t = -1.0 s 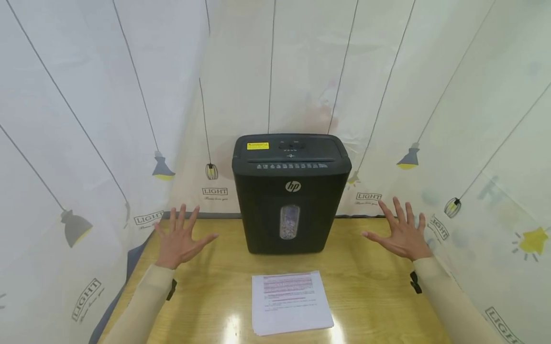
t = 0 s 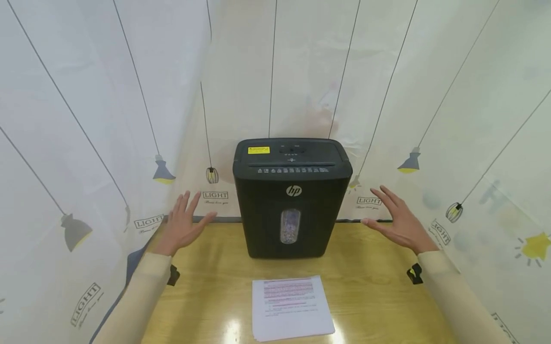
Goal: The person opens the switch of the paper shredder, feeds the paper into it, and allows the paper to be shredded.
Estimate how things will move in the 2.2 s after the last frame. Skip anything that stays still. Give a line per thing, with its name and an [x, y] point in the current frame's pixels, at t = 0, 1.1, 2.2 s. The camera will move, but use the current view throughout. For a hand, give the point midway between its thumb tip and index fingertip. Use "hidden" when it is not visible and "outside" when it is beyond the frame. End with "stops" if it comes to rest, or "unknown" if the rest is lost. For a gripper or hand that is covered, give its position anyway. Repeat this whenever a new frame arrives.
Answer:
left hand: [211, 201] [224, 156] [260, 135]
right hand: [364, 203] [345, 181] [337, 181]

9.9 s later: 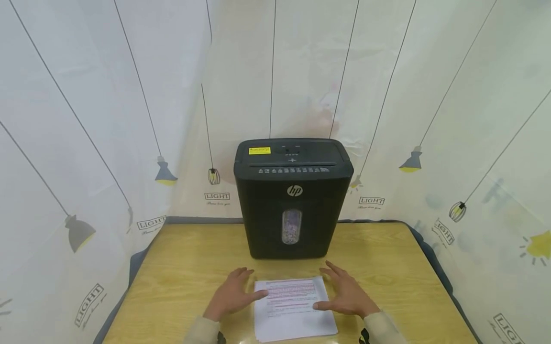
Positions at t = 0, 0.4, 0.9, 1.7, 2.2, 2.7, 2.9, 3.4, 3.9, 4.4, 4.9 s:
paper sheet with pink-highlighted text: [294, 308] [294, 308] [292, 309] [291, 309] [291, 309] [291, 309] [291, 309] [291, 306] [290, 300] [292, 296] [291, 290]
left hand: [261, 276] [268, 292] [273, 306] [273, 305] [274, 305] [274, 304] [274, 304] [276, 306] [271, 299] [266, 304] [264, 287]
right hand: [316, 280] [309, 293] [309, 304] [309, 305] [309, 304] [308, 305] [308, 307] [310, 309] [315, 297] [316, 285] [322, 281]

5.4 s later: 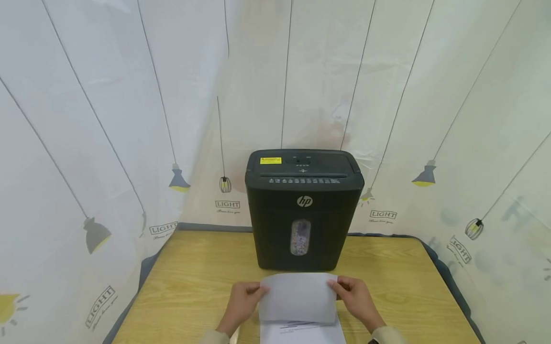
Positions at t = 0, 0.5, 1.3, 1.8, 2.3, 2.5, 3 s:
paper sheet with pink-highlighted text: [298, 297] [301, 287] [305, 261] [307, 240] [309, 220] [308, 214] [306, 197]
left hand: [267, 288] [273, 272] [274, 249] [272, 231] [271, 213] [270, 206] [268, 192]
right hand: [329, 280] [332, 267] [337, 245] [342, 227] [344, 207] [343, 200] [344, 185]

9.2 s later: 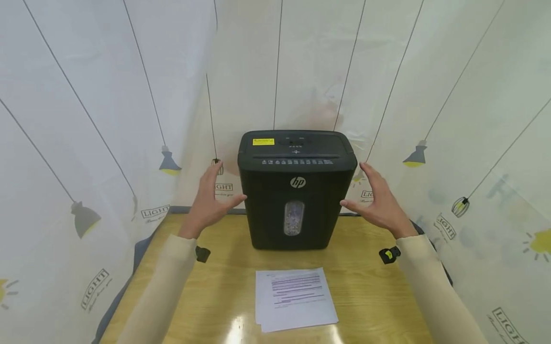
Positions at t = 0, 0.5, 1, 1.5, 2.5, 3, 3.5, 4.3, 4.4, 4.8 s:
left hand: [236, 178] [239, 205] [247, 227] [259, 247] [279, 289] [279, 291] [278, 291] [276, 284] [274, 282] [270, 276]
right hand: [349, 182] [341, 208] [333, 231] [319, 252] [307, 282] [308, 283] [309, 280] [315, 281] stops

